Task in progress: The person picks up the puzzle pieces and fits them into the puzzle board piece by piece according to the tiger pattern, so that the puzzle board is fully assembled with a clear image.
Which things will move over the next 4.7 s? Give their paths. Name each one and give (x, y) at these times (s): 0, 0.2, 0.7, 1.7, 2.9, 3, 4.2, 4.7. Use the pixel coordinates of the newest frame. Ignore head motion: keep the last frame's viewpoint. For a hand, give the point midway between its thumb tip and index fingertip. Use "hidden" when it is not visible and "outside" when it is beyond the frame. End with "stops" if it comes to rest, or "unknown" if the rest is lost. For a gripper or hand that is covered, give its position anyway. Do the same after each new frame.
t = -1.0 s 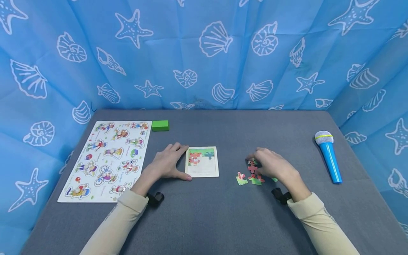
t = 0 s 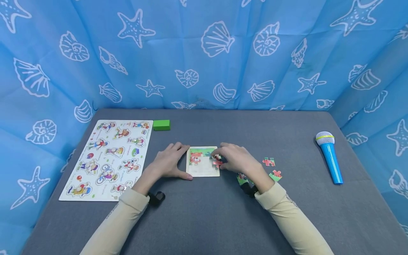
red tiger body jigsaw piece: (217, 161) (211, 163) (203, 161) stops
right hand: (218, 163) (211, 163) (203, 161) (202, 163) (213, 158) (223, 156) (267, 161) (268, 162)

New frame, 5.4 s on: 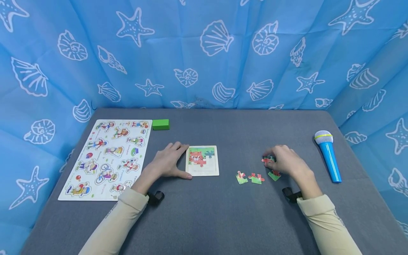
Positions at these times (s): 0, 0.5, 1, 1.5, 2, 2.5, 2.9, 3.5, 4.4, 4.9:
red and teal jigsaw piece: (268, 160) (268, 160) (257, 154) (229, 152) (209, 158) stops
right hand: (267, 161) (267, 161) (256, 155) (228, 154) (209, 161) (208, 162) (209, 161) (212, 162) (208, 169) (215, 168)

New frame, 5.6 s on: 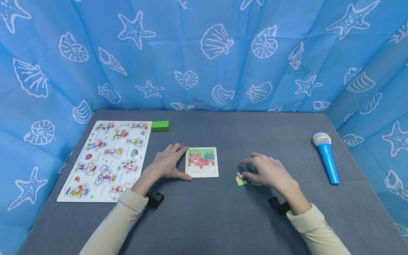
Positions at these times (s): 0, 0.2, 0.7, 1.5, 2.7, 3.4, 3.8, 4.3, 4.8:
green corner jigsaw piece with paw: (240, 179) (240, 179) (241, 180) (241, 181) (243, 184) (239, 183) (231, 177) (207, 169) (193, 169)
right hand: (245, 170) (245, 173) (243, 183) (244, 184) (244, 186) (240, 185) (232, 179) (210, 174) (195, 172)

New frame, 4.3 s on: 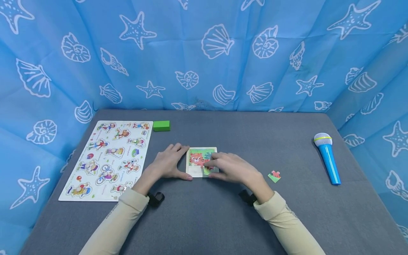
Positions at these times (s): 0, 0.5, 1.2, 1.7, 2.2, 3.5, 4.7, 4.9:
green corner jigsaw piece with paw: (207, 169) (194, 169) stops
right hand: (210, 174) (196, 172) (196, 173) (198, 171) (197, 171) (197, 174) (199, 179) (199, 180)

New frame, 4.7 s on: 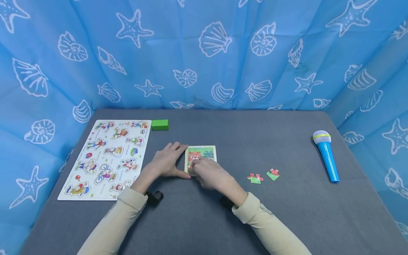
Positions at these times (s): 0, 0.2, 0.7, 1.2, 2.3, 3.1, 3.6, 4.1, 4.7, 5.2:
red and green edge jigsaw piece: (256, 178) (256, 178) (256, 178) hidden (255, 178) (255, 179) (253, 180) (239, 172) (209, 168) (200, 167)
right hand: (197, 178) (197, 179) (201, 178) (233, 174) (255, 180) (254, 182) (253, 180) (240, 174) (211, 170) (201, 170)

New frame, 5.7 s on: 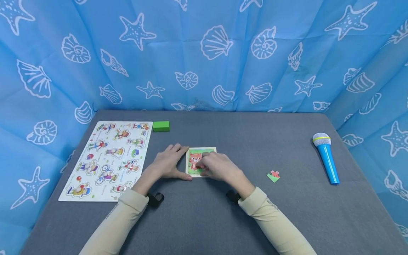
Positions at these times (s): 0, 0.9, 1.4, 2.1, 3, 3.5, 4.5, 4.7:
right hand: (203, 174) (203, 172) (202, 172) (202, 173) (237, 168) (265, 174) (274, 176) (274, 176)

